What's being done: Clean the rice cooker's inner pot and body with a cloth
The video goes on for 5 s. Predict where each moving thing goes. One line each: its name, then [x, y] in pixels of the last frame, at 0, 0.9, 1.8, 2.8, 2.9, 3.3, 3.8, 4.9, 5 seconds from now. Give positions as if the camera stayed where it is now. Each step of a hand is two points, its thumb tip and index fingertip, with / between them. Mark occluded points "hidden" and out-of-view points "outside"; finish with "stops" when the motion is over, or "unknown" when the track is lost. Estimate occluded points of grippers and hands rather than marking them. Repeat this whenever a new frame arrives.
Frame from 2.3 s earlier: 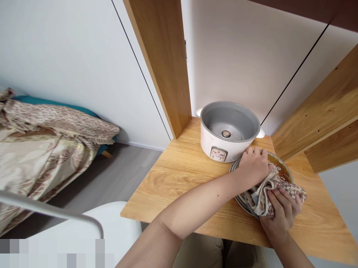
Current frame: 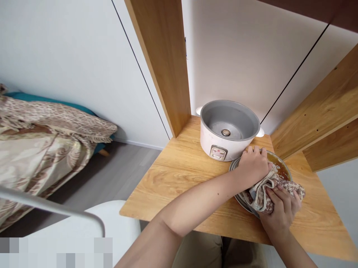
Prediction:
right hand: [261, 195]/[264, 191] [259, 194]/[262, 192] [269, 196]/[270, 191] [258, 195]/[268, 188] [265, 194]/[267, 190] [255, 196]/[266, 190] [261, 194]/[269, 192] [258, 193]/[268, 189] [255, 193]/[268, 187]

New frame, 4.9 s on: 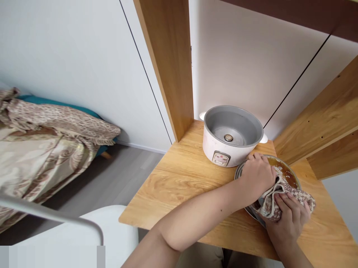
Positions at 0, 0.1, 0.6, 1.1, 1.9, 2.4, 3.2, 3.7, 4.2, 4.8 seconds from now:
left hand: [272, 166]/[261, 160] [273, 166]/[261, 159] [268, 166]/[262, 164] [265, 165]/[260, 162] [270, 170]/[268, 160] stops
right hand: [262, 201]/[273, 197] [259, 202]/[272, 195] [258, 199]/[272, 192] [262, 202]/[272, 194] [271, 201]/[276, 195] [259, 198]/[273, 192] [264, 199]/[274, 194] [262, 201]/[274, 193] [260, 201]/[275, 193] [263, 201]/[275, 193]

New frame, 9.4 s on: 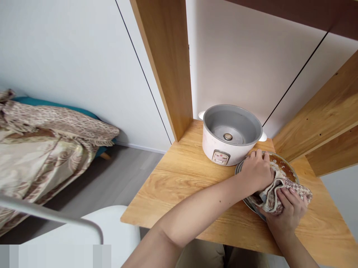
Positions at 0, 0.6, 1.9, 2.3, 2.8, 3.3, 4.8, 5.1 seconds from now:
left hand: [271, 167]/[266, 154] [271, 167]/[266, 152] [270, 165]/[264, 154] [271, 166]/[264, 155] [272, 166]/[264, 154] [270, 163]/[262, 156] [266, 161]/[261, 156] [266, 160]/[260, 155]
right hand: [263, 197]/[276, 192] [261, 200]/[276, 192] [263, 194]/[275, 189] [260, 193]/[274, 190] [260, 195]/[275, 191] [267, 195]/[276, 192] [259, 194]/[270, 187] [258, 191]/[270, 186]

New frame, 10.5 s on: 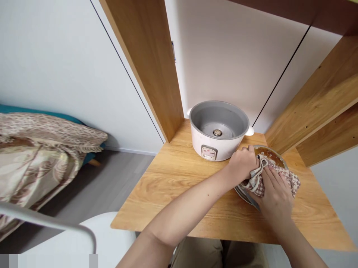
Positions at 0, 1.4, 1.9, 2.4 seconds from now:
patterned cloth: [271, 177] [271, 180] [293, 205] [315, 230]
left hand: [254, 157]/[249, 152] [253, 158]/[250, 158] [277, 193]/[275, 195] [265, 218]/[261, 220]
right hand: [252, 184]/[259, 169] [265, 178]/[263, 171] unknown

